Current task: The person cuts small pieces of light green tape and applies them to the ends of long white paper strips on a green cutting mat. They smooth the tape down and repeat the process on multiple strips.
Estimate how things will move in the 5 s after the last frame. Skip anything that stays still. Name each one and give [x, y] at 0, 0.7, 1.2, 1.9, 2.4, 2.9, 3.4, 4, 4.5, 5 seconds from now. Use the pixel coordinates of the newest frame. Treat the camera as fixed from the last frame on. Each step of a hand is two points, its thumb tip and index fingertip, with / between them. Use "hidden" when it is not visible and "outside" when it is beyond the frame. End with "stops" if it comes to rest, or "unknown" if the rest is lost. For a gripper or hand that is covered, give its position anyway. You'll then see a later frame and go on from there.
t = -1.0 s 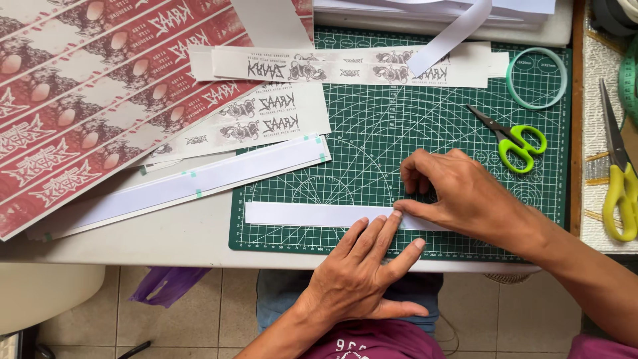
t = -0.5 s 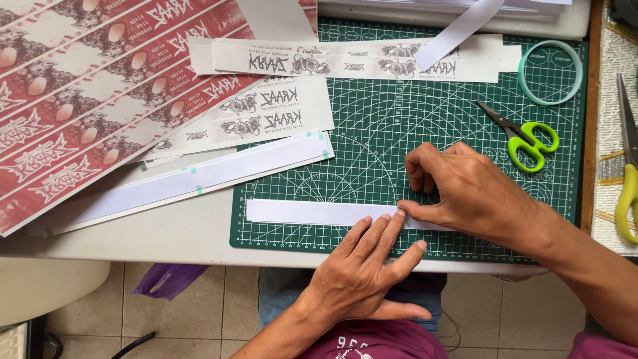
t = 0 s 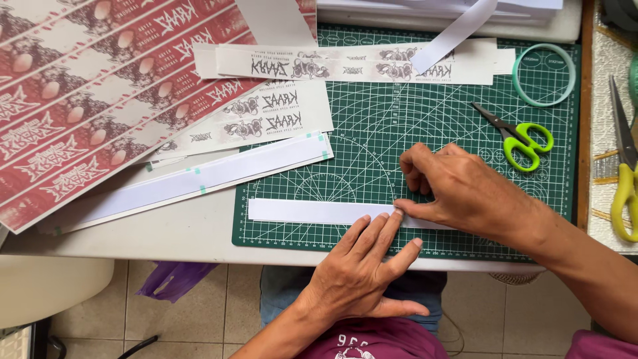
small light green tape piece: hidden hidden hidden hidden [551, 220] [520, 216] [513, 216] stops
left hand: [426, 317]/[413, 239] [420, 307]/[400, 229] [424, 333]/[413, 254] [434, 340]/[436, 278] [504, 333]/[534, 273] [512, 329]/[535, 256] [512, 332]/[536, 258] [524, 336]/[548, 254] [527, 336]/[550, 248] [536, 341]/[552, 243]
right hand: [398, 210]/[405, 174] [434, 246]/[437, 224] [449, 259]/[449, 239] [447, 249]/[466, 236] [556, 227]/[560, 200] [523, 220]/[515, 195] [511, 221]/[502, 196] [511, 212]/[499, 195] [502, 210]/[496, 193] [538, 210]/[536, 191]

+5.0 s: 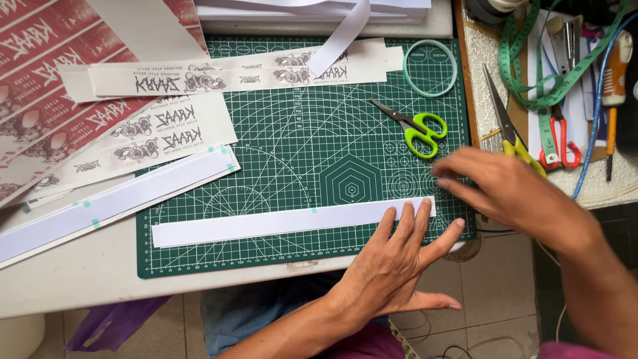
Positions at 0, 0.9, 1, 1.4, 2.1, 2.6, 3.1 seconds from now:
left hand: [458, 311]/[456, 218] [454, 323]/[445, 227] [455, 323]/[444, 227] [455, 323]/[443, 230] [456, 322]/[442, 228] [453, 320]/[438, 229] [451, 316]/[438, 221]
right hand: [444, 189]/[440, 173] [433, 208]/[433, 199] [431, 208]/[432, 199] [430, 208]/[431, 199] [431, 208]/[431, 199] [433, 209]/[431, 198] [436, 237]/[428, 202]

